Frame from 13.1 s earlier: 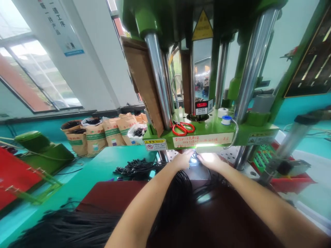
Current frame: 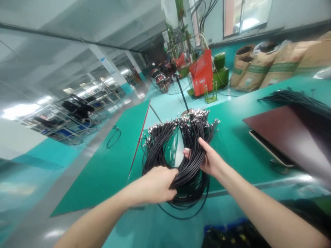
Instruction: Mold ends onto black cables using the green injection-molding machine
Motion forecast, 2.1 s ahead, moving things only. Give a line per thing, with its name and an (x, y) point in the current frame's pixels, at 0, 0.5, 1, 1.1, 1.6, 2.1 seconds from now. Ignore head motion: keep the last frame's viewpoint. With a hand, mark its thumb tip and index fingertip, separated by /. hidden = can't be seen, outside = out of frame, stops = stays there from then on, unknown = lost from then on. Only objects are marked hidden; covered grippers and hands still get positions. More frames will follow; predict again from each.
bundle of black cables with metal tips: (186, 174) (188, 194) (182, 218) (181, 217) (182, 213) (187, 223)
left hand: (173, 188)/(173, 186) (162, 207)/(170, 201) (154, 213)/(161, 204) (154, 214)/(160, 200) (157, 215)/(167, 208) (161, 220)/(166, 228)
right hand: (198, 138)/(191, 144) (194, 149)/(198, 150) (197, 185)/(200, 185) (196, 187)/(198, 186) (207, 169)/(209, 169) (206, 159)/(204, 168)

